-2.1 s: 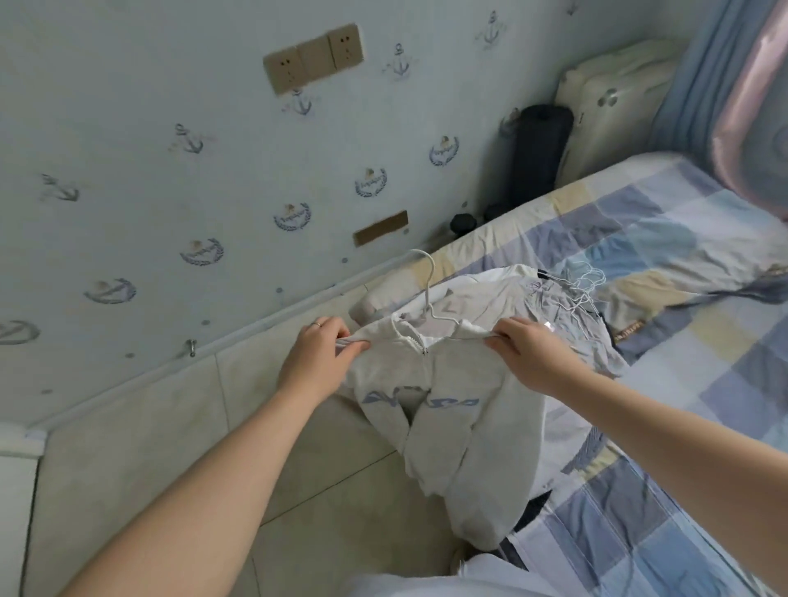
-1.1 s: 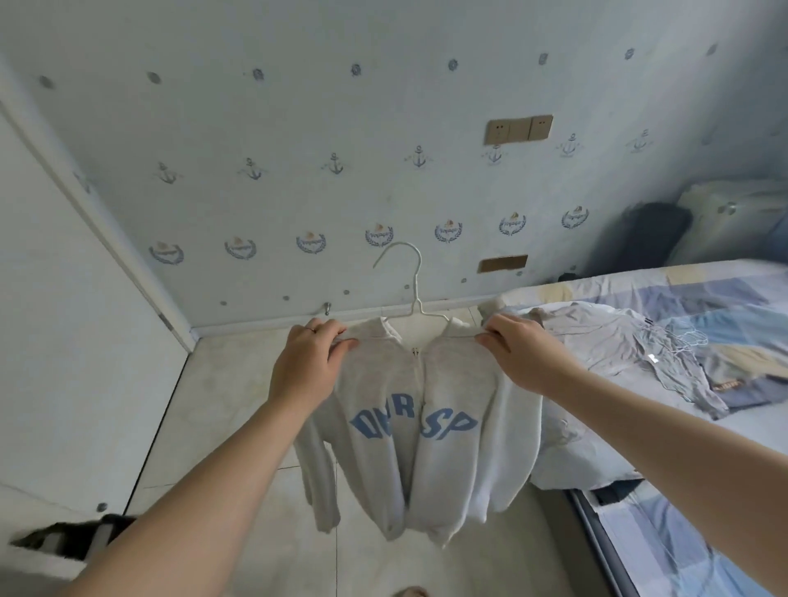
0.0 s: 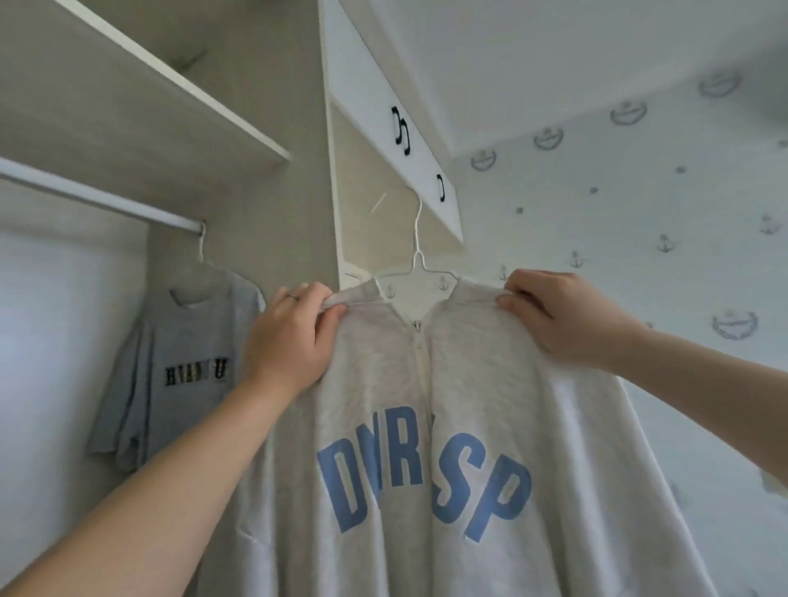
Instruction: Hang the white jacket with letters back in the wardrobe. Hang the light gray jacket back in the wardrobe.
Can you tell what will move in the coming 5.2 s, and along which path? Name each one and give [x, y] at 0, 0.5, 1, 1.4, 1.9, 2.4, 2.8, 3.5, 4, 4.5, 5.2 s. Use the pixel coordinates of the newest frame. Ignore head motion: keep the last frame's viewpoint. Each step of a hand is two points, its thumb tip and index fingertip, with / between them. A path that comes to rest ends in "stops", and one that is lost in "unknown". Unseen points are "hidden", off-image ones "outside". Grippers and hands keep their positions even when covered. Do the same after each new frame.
white jacket with blue letters: [431, 492] [244, 381] [161, 360] [131, 371] [158, 371] [200, 369] [218, 374] [193, 432] [193, 432] hidden hidden
left hand: [337, 304]/[326, 316] [175, 231]/[162, 239] [127, 249]/[83, 238] [104, 277]/[63, 263] [132, 284]/[98, 260] [189, 290]/[164, 266] [210, 292]/[188, 273] [227, 389]/[212, 351] outside/[414, 537] outside outside
right hand: [503, 296]/[514, 312] [291, 217]/[295, 229] [176, 231]/[178, 238] [142, 248]/[144, 248] [140, 276]/[140, 248] [196, 308]/[197, 254] [206, 309]/[209, 260] [264, 399]/[267, 352] outside/[466, 552] outside outside

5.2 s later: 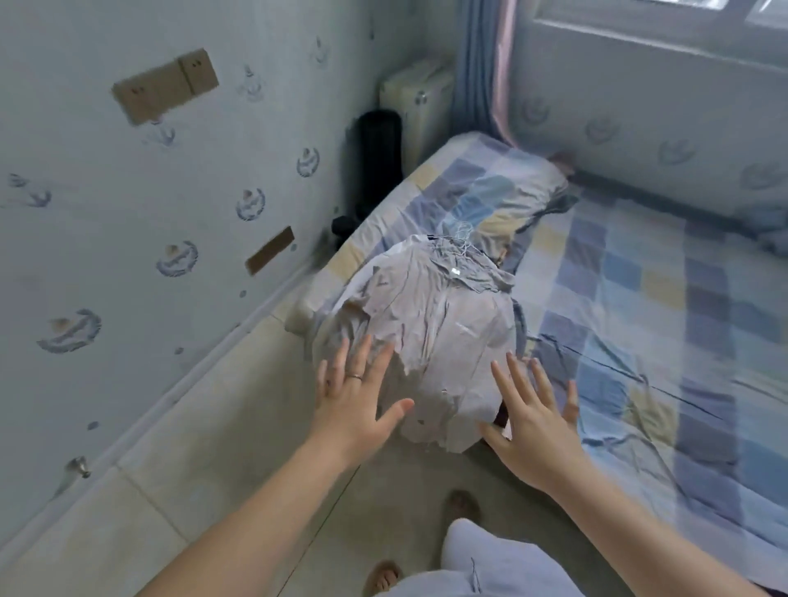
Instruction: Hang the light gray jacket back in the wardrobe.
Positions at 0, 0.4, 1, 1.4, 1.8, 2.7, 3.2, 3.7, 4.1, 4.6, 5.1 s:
light gray zip jacket: [431, 338] [431, 338] [431, 338] [431, 338] [431, 341] [441, 320] [431, 327] [381, 391] [352, 499] outside outside
left hand: [408, 398]/[387, 338] [451, 286]/[438, 248] [445, 245]/[439, 229] [435, 268]/[432, 255] [440, 257]/[439, 244] [431, 232]/[431, 232] [385, 240]/[382, 238] [297, 358]/[296, 356] [237, 524]/[232, 527] outside unknown
right hand: [478, 414]/[497, 355] [507, 316]/[530, 274] [488, 272]/[505, 246] [471, 283]/[486, 267] [476, 281]/[490, 269] [514, 254]/[508, 252] [491, 249]/[483, 247] [443, 310]/[433, 310] [427, 412]/[412, 411] [489, 575]/[467, 573] unknown

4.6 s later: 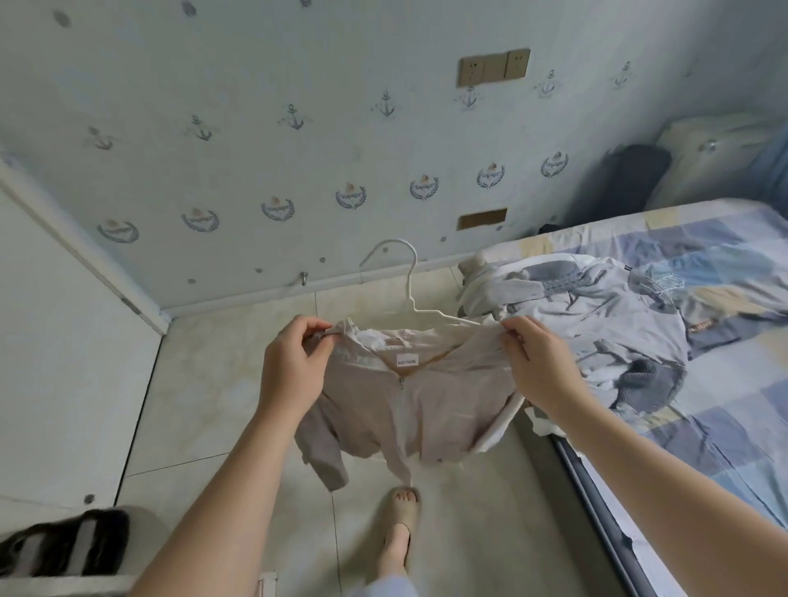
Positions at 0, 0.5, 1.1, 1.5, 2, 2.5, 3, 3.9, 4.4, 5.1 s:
light gray zip jacket: [406, 412] [336, 587] hidden hidden hidden hidden hidden hidden hidden hidden
left hand: [335, 334]/[332, 332] [57, 378]/[41, 368] unknown
right hand: [507, 334]/[496, 328] [478, 321]/[465, 327] unknown

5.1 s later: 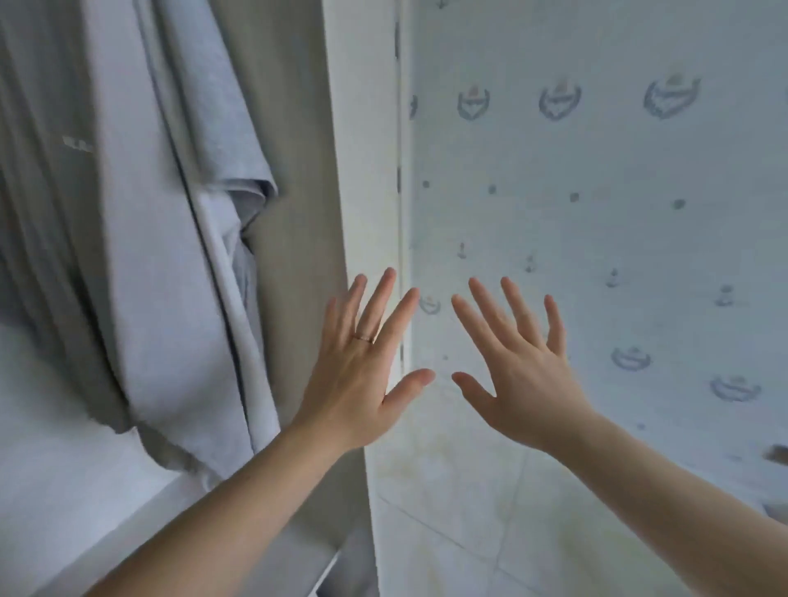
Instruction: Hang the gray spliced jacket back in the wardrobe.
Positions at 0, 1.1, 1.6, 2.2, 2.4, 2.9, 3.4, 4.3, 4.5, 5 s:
left hand: [432, 365]/[413, 291] outside outside outside outside outside outside outside outside outside
right hand: [453, 374]/[460, 297] outside outside outside outside outside outside outside outside outside

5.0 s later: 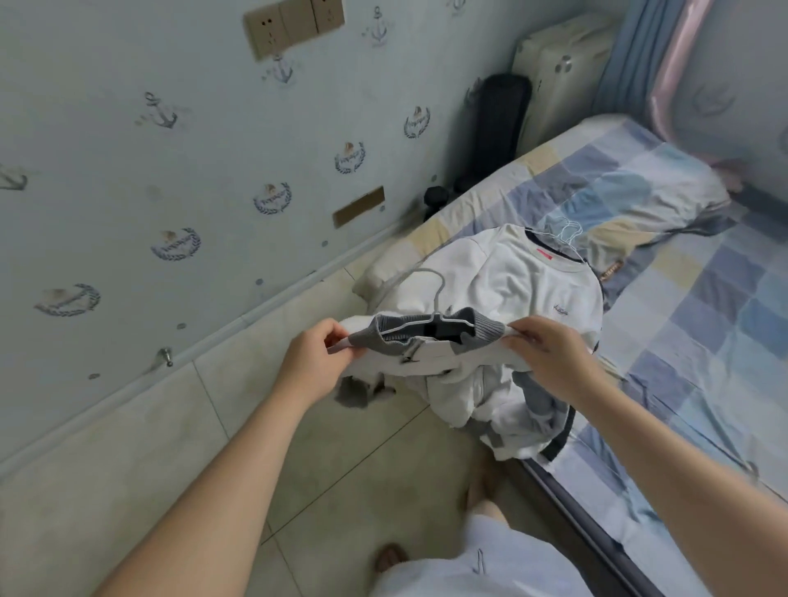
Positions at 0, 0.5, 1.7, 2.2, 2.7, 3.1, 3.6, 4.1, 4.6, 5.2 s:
gray spliced jacket with dark knit sleeves: [437, 382] [367, 565] hidden hidden hidden hidden hidden hidden hidden hidden
left hand: [361, 348]/[349, 350] [276, 522]/[256, 536] unknown
right hand: [511, 340]/[506, 336] [463, 465]/[457, 467] unknown

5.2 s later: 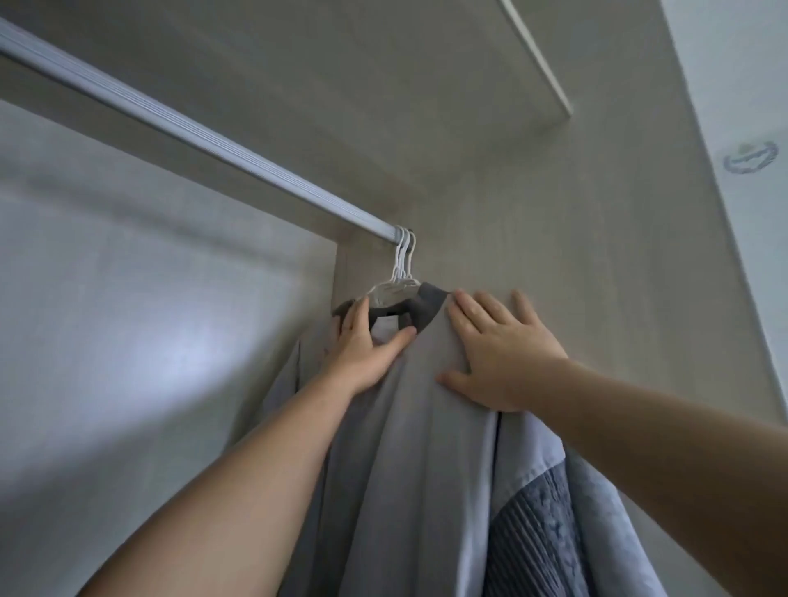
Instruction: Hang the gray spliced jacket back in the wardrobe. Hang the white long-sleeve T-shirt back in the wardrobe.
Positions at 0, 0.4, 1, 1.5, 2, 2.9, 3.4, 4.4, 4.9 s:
gray spliced jacket with dark knit sleeves: [412, 480] [411, 592] [411, 592] hidden hidden hidden hidden hidden hidden
left hand: [413, 328]/[366, 295] [568, 501]/[506, 390] unknown
right hand: [432, 368]/[447, 292] [652, 525]/[615, 410] unknown

